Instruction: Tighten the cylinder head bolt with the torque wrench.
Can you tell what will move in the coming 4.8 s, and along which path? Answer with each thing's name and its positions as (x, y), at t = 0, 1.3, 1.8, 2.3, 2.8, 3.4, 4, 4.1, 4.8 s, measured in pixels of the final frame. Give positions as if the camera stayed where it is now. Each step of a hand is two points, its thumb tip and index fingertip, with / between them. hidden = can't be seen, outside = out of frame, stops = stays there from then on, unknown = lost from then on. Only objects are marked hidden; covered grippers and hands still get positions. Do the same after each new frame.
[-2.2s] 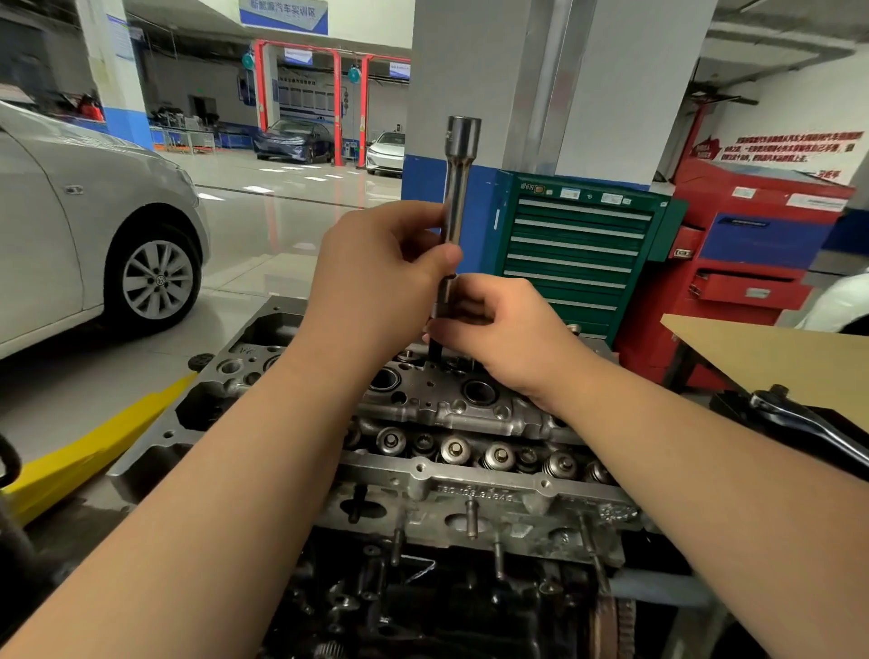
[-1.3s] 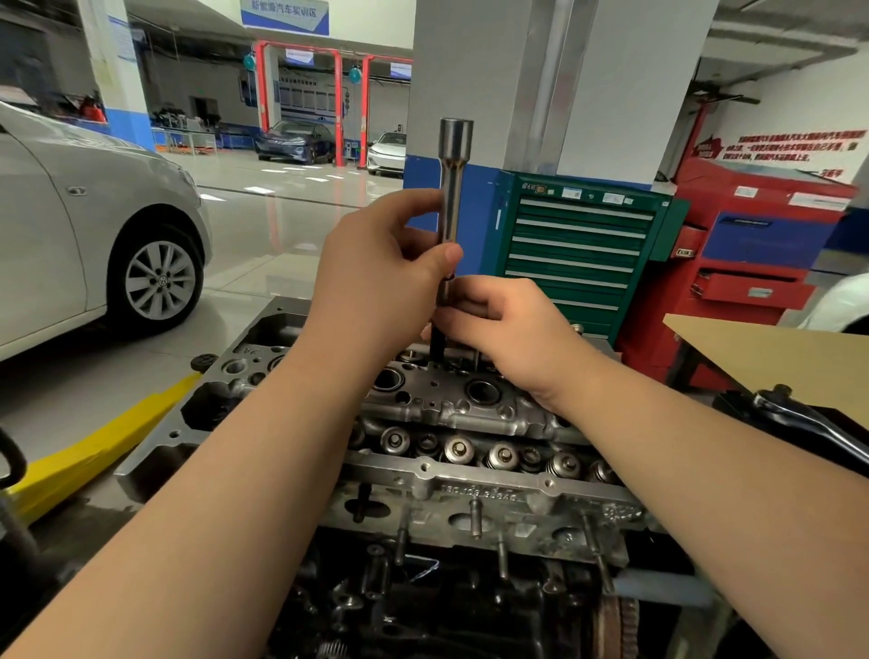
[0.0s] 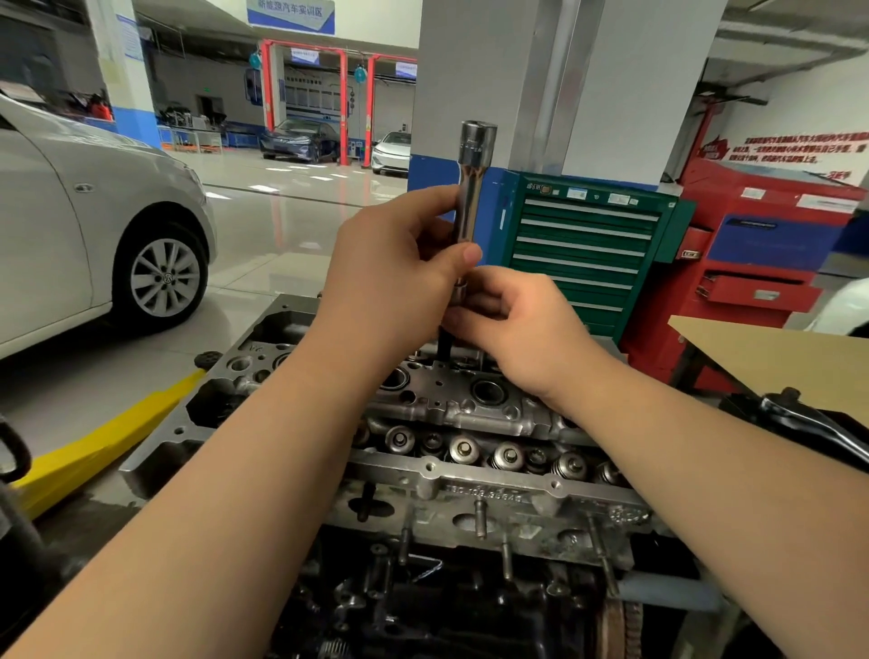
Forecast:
left hand: (465, 251)/(473, 195) (477, 240)/(482, 168) (489, 240)/(499, 180) (486, 241)/(479, 175) (497, 258)/(485, 203) (474, 244)/(468, 197) (478, 239)/(471, 201) (486, 242)/(482, 196) (481, 250)/(474, 198)
right hand: (440, 316)/(437, 298) (433, 321)/(455, 292) (437, 320)/(450, 291) (436, 318)/(448, 288) (436, 313)/(433, 282) (441, 308)/(428, 292) (436, 316)/(434, 292) (428, 316)/(435, 279) (437, 302)/(430, 274)

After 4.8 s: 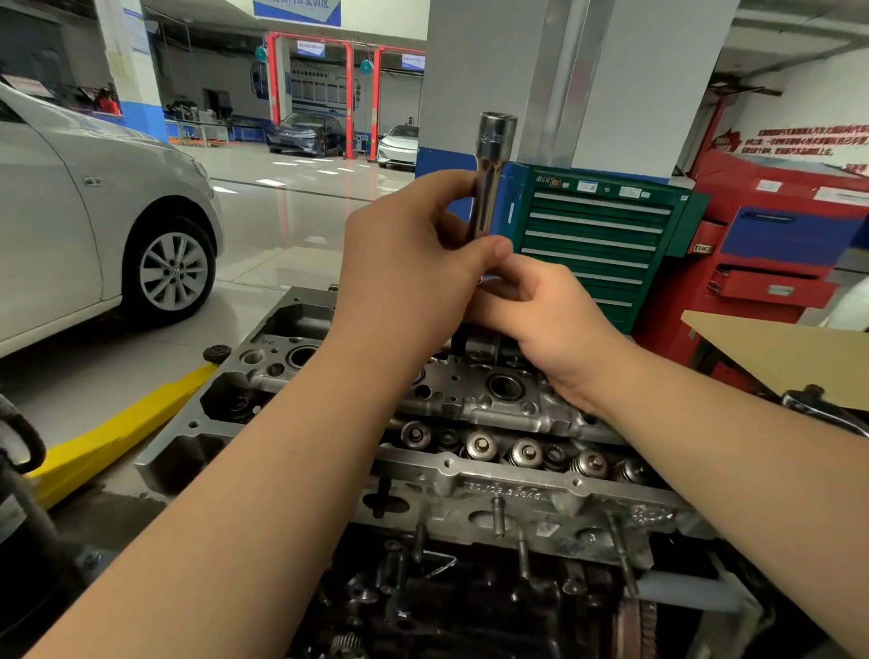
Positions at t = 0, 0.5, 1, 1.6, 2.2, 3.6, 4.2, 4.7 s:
chrome socket extension bar with black bit: (478, 234) (479, 233) (484, 231) (474, 234) (485, 236) (474, 235) (532, 216) (638, 250)
left hand: (500, 240)/(493, 187) (500, 240)/(497, 184) (503, 236)/(507, 192) (483, 229)/(490, 180) (483, 239)/(504, 185) (495, 225)/(490, 202) (481, 213)/(487, 166) (502, 333)/(494, 339)
right hand: (454, 295)/(447, 266) (457, 292)/(448, 265) (452, 294)/(446, 272) (455, 307)/(443, 290) (451, 312)/(466, 293) (457, 302)/(444, 287) (489, 267)/(485, 253) (603, 285)/(599, 261)

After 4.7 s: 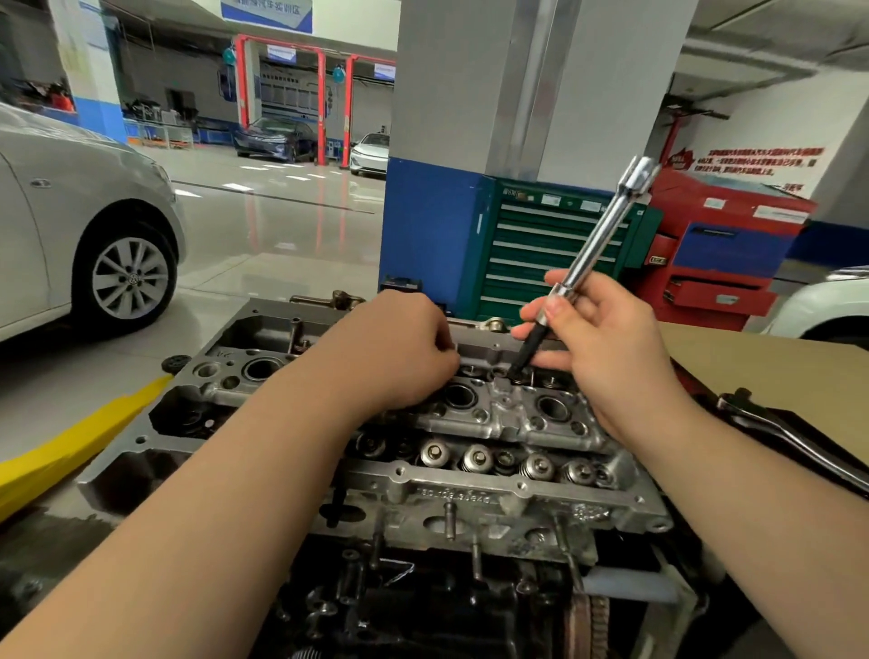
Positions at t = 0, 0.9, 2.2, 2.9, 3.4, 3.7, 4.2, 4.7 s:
chrome socket extension bar with black bit: (581, 266) (554, 248) (534, 254) (541, 256) (528, 253) stops
left hand: (457, 344)/(450, 350) (601, 249)/(590, 235) (555, 253)/(550, 245) (551, 267)/(557, 232) (557, 261)/(564, 234) (541, 258)/(553, 224) (535, 245)/(551, 206) (543, 252)/(556, 205)
right hand: (550, 298)/(546, 276) (508, 307)/(512, 273) (504, 338)/(500, 319) (511, 323)/(516, 315) (514, 323)/(509, 299) (523, 320)/(505, 303) (516, 325)/(508, 303) (524, 320)/(503, 298)

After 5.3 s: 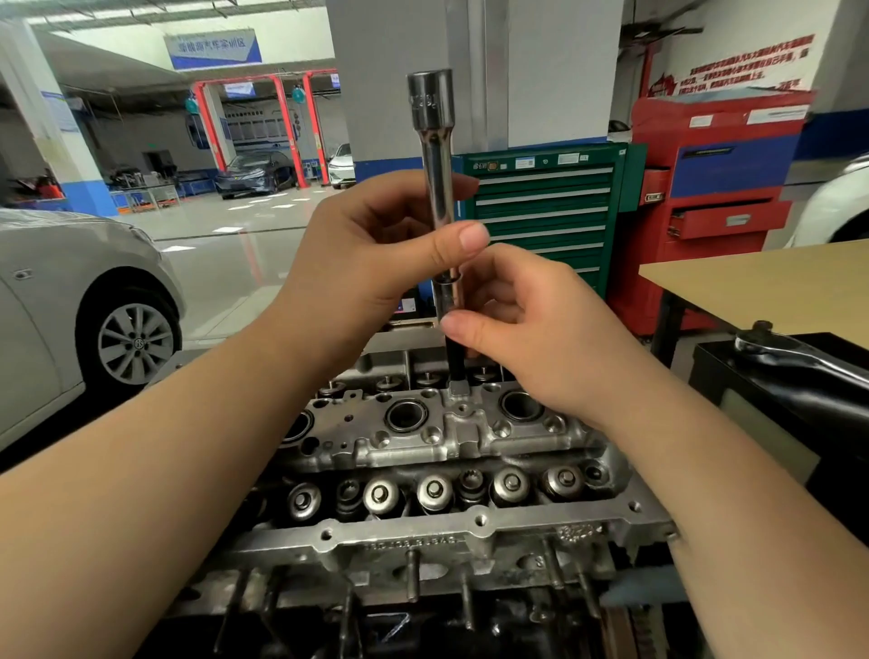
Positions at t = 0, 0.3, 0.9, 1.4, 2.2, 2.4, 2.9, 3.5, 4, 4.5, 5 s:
chrome socket extension bar with black bit: (444, 234) (448, 235) (457, 237) (441, 238) (463, 238) (452, 239) (454, 240) (455, 240) (461, 242) (459, 241) (452, 242)
left hand: (475, 231)/(472, 186) (447, 227)/(455, 182) (481, 245)/(475, 225) (481, 236)/(467, 194) (466, 225)/(471, 186) (454, 227)/(458, 179) (454, 227)/(458, 176) (474, 235)/(478, 194) (487, 248)/(471, 202) (485, 242)/(479, 203) (469, 232)/(471, 194)
right hand: (443, 318)/(445, 288) (454, 311)/(436, 300) (440, 315)/(444, 286) (445, 307)/(451, 297) (442, 325)/(457, 305) (450, 315)/(432, 297) (453, 314)/(435, 300) (438, 326)/(457, 308) (438, 316)/(445, 287) (437, 318)/(437, 284) (446, 313)/(429, 288)

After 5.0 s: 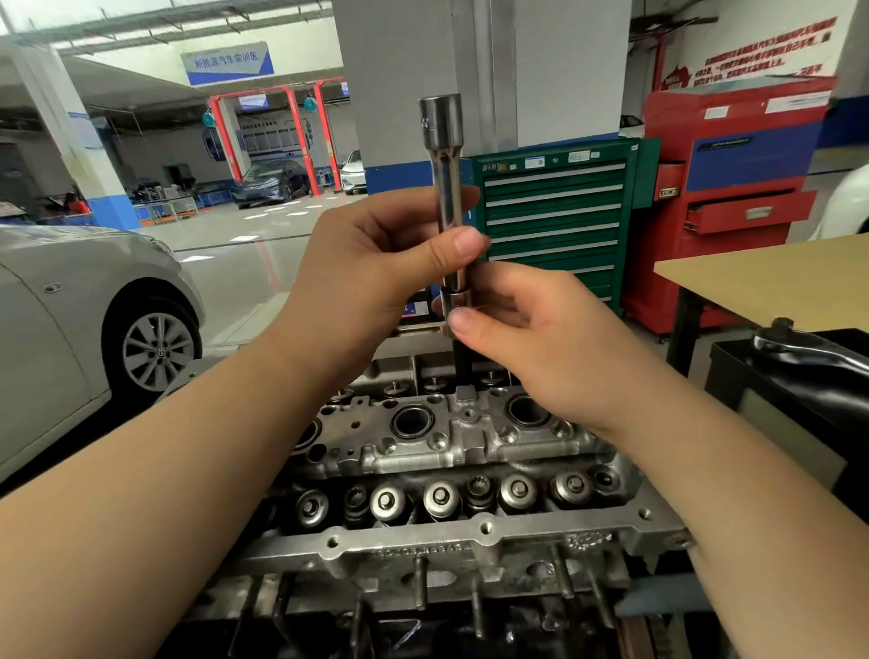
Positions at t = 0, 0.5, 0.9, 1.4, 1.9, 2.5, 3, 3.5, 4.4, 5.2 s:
left hand: (470, 238)/(472, 200) (469, 247)/(473, 201) (479, 249)/(479, 224) (468, 244)/(471, 206) (474, 249)/(471, 225) (466, 268)/(466, 260) (463, 283)/(483, 257) (467, 291)/(489, 256) (485, 288)/(480, 263) (475, 280)/(484, 249)
right hand: (450, 319)/(433, 294) (460, 314)/(437, 292) (449, 323)/(437, 291) (452, 326)/(434, 301) (472, 272)/(478, 206) (431, 134)/(393, 109) (450, 166)/(402, 159) (434, 147)/(473, 149) (382, 153)/(422, 145) (430, 169)/(434, 168)

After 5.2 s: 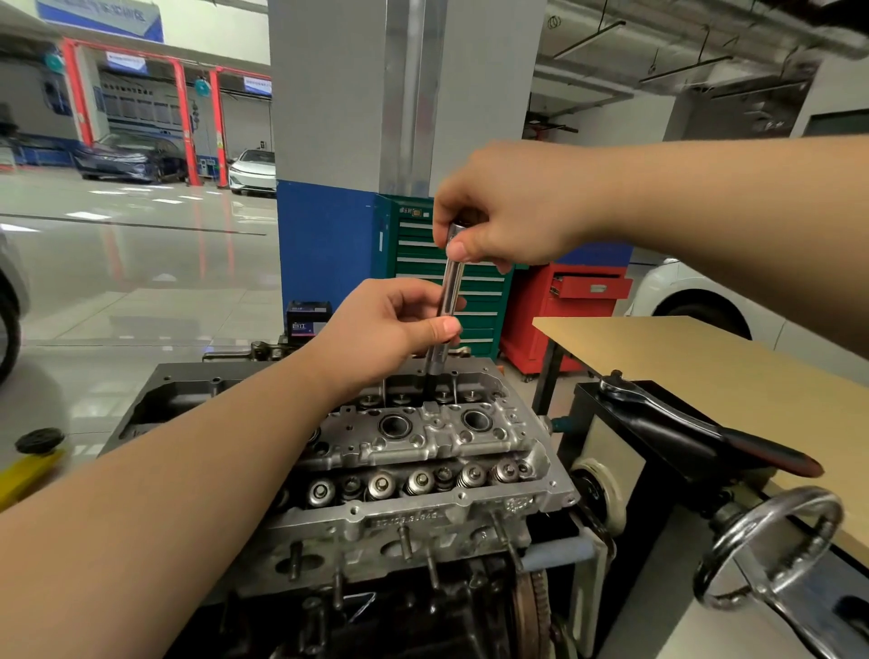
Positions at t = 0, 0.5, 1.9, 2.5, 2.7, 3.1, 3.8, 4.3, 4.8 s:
chrome socket extension bar with black bit: (445, 310) (445, 308) (535, 298) (522, 298) (518, 299) (522, 300) (529, 296) stops
left hand: (453, 325)/(461, 304) (461, 363)/(469, 323) (430, 398)/(450, 356) (427, 397)/(447, 351) (430, 395)/(449, 353) (451, 344)/(462, 326) (528, 349)/(524, 328) (518, 348)/(515, 326) (515, 350)/(517, 321)
right hand: (443, 249)/(442, 247) (434, 234)/(448, 239) (527, 291)/(515, 287) (519, 295)/(503, 290) (516, 300)/(497, 293) (486, 306)/(515, 307) (503, 215)/(532, 223) (524, 244)/(518, 230) (528, 236)/(519, 217)

